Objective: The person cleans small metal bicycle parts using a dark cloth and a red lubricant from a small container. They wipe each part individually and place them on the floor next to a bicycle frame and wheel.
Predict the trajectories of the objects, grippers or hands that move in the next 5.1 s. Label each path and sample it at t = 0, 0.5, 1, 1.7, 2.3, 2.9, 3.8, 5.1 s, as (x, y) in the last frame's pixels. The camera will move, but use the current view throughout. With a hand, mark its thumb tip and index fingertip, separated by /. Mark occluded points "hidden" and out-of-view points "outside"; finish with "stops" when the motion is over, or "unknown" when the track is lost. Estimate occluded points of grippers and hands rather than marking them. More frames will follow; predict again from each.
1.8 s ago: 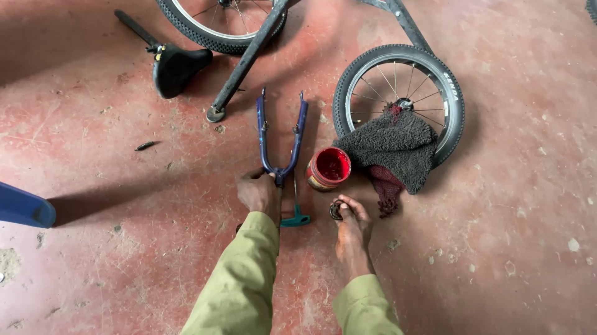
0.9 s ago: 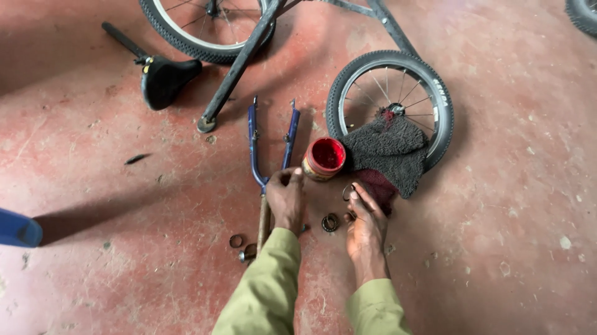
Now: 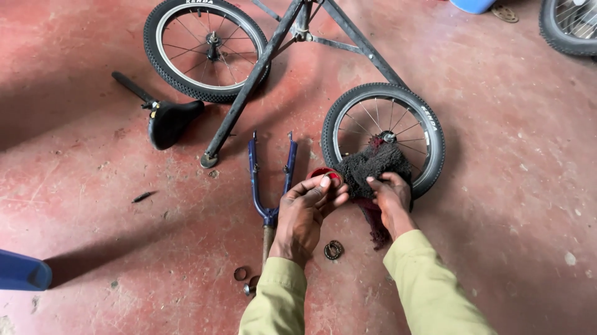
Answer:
dark gray and maroon cloth: (375, 173) (400, 210) (391, 259) (376, 283) (381, 295) (385, 287) (408, 266) (399, 299)
thin silver metal ring: (331, 180) (337, 198) (372, 220) (358, 237) (355, 231) (352, 235) (344, 242) (394, 264)
left hand: (332, 179)/(331, 178) (339, 197)/(339, 192) (380, 220)/(376, 213) (357, 235)/(357, 228) (352, 231)/(358, 226) (350, 238)/(356, 225) (336, 237)/(347, 241) (387, 262)/(399, 261)
right hand: (369, 179)/(379, 176) (425, 170)/(431, 154) (398, 243)/(399, 224) (371, 238)/(378, 232) (372, 238)/(366, 236) (394, 214)/(390, 207) (439, 221)/(440, 212) (424, 309)/(409, 266)

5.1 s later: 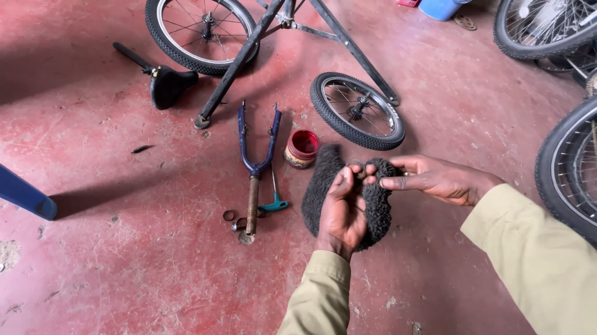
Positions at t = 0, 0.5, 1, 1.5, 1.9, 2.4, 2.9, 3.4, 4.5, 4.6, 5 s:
dark gray and maroon cloth: (359, 200) (397, 203) (351, 176) (355, 179) (373, 190) (348, 187) (360, 197) (354, 210) (354, 188) (353, 188) (355, 193)
thin silver metal ring: (355, 171) (350, 153) (350, 154) (350, 161) (348, 160) (339, 157) (336, 156) (338, 160) (338, 156) (338, 157) (344, 159)
left hand: (350, 170)/(359, 168) (345, 156)/(349, 146) (353, 151)/(355, 146) (350, 166)/(350, 150) (347, 166)/(347, 155) (342, 159)/(341, 152) (333, 158)/(332, 153) (339, 160)/(340, 157) (333, 163)/(336, 152) (336, 164)/(339, 152) (341, 162)/(345, 154)
right hand: (372, 186)/(366, 170) (382, 161)/(390, 113) (349, 152)/(347, 140) (357, 142)/(359, 136) (367, 148)/(384, 143) (349, 159)/(350, 142) (347, 161)/(351, 157) (350, 160)/(352, 149) (343, 148)/(345, 142) (347, 149)/(348, 148) (353, 150)/(356, 139)

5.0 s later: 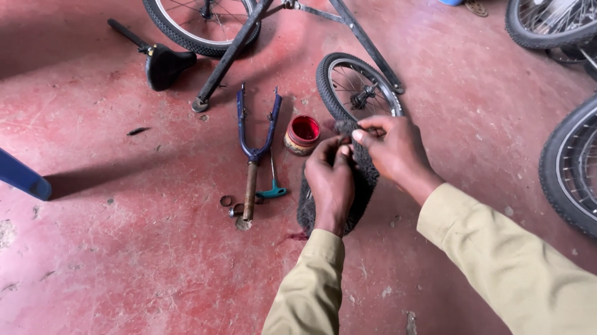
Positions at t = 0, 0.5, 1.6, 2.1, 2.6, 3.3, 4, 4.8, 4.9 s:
dark gray and maroon cloth: (356, 181) (361, 181) (350, 141) (356, 142) (344, 126) (360, 77) (322, 60) (322, 97) (315, 57)
thin silver metal ring: (346, 144) (346, 143) (317, 127) (312, 136) (344, 126) (343, 81) (318, 93) (293, 29) (294, 22)
left hand: (343, 148)/(347, 139) (343, 143)/(344, 137) (314, 125)/(316, 122) (308, 134)/(312, 136) (342, 124)/(343, 129) (346, 78)/(334, 82) (324, 87)/(324, 90) (290, 27)/(289, 32) (290, 21)/(292, 26)
right hand: (355, 135)/(359, 124) (363, 128)/(364, 116) (358, 99)/(354, 105) (372, 116)/(367, 127) (369, 113)/(358, 116) (374, 57)/(369, 57) (330, 61)/(322, 62) (347, 64)/(345, 77) (325, 31)/(326, 45)

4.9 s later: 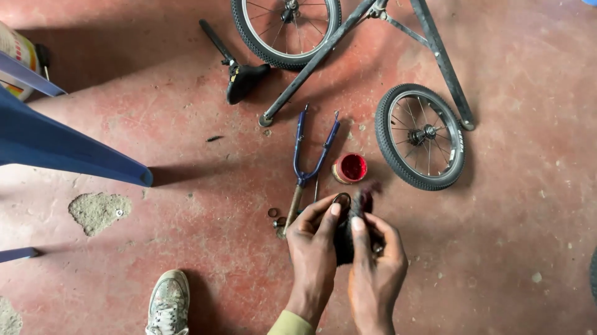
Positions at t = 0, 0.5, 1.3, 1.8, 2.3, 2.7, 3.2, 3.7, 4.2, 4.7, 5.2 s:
dark gray and maroon cloth: (349, 234) (329, 204) (323, 212) (319, 254) (342, 250) (346, 248) (335, 258) (329, 265) (334, 264) (338, 264) (339, 270)
thin silver metal ring: (341, 202) (339, 204) (323, 185) (331, 208) (345, 206) (349, 213) (337, 218) (337, 225) (340, 224) (342, 227) (343, 230)
left hand: (338, 207)/(341, 198) (340, 212)/(352, 199) (332, 194)/(333, 176) (331, 213)/(331, 203) (345, 210)/(343, 202) (348, 213)/(351, 208) (338, 218)/(339, 210) (340, 223)/(337, 218) (342, 222)/(339, 215) (346, 226)/(342, 219) (346, 231)/(344, 223)
right hand: (360, 222)/(363, 215) (340, 213)/(341, 205) (329, 180)/(338, 179) (333, 211)/(338, 207) (357, 206)/(361, 203) (356, 223)/(359, 211) (356, 231)/(347, 232) (347, 234)/(346, 234) (341, 247)/(342, 248) (351, 237)/(352, 239) (352, 236)/(356, 233)

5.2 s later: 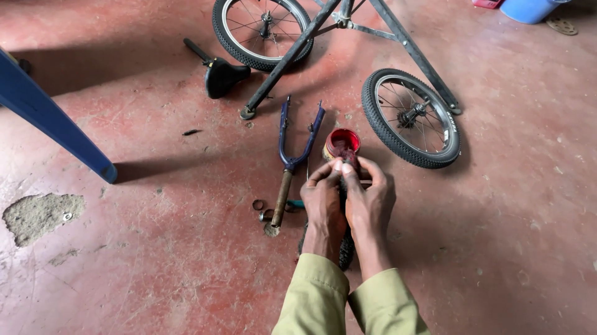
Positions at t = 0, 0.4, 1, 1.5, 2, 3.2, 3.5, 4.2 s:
dark gray and maroon cloth: (343, 219) (354, 221) (351, 220) (355, 212) (350, 201) (354, 199) (351, 198) (353, 203)
thin silver metal ring: (340, 165) (348, 175) (346, 164) (342, 164) (341, 169) (343, 167) (345, 162) (366, 166)
left hand: (343, 163)/(340, 158) (346, 170)/(345, 166) (351, 151)/(346, 160) (352, 151)/(354, 164) (339, 157)/(338, 156) (339, 152)/(335, 159) (339, 149)/(335, 156) (319, 143)/(348, 152)
right hand: (352, 169)/(355, 168) (368, 160)/(365, 159) (373, 160)/(364, 162) (352, 165)/(353, 163) (382, 159)/(373, 175) (358, 164)/(367, 163) (354, 160)/(356, 152) (372, 164)/(369, 163)

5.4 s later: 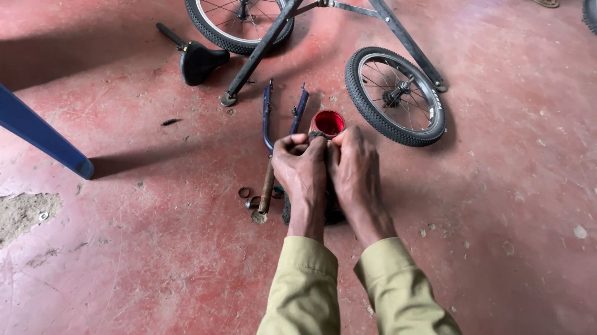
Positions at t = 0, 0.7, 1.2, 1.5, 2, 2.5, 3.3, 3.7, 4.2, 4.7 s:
dark gray and maroon cloth: (326, 182) (324, 183) (330, 186) (334, 186) (324, 189) (337, 179) (334, 186) (338, 175) (333, 174) (333, 171)
thin silver metal ring: (327, 140) (329, 140) (328, 145) (334, 143) (333, 150) (348, 149) (326, 147) (345, 139) (341, 137) (338, 139)
left hand: (322, 143)/(305, 140) (322, 142)/(308, 137) (324, 151)/(311, 151) (330, 148)/(312, 139) (326, 153)/(310, 151) (340, 152)/(322, 147) (305, 133)/(311, 135) (344, 135)/(324, 126) (328, 135)/(318, 137) (338, 142)/(321, 127)
right hand: (333, 143)/(336, 141) (337, 143)/(337, 143) (338, 145)/(340, 144) (342, 144)/(339, 143) (342, 147)/(341, 149) (361, 142)/(359, 142) (331, 139)/(332, 135) (354, 137)/(351, 124) (351, 142)/(354, 142) (349, 145)/(349, 137)

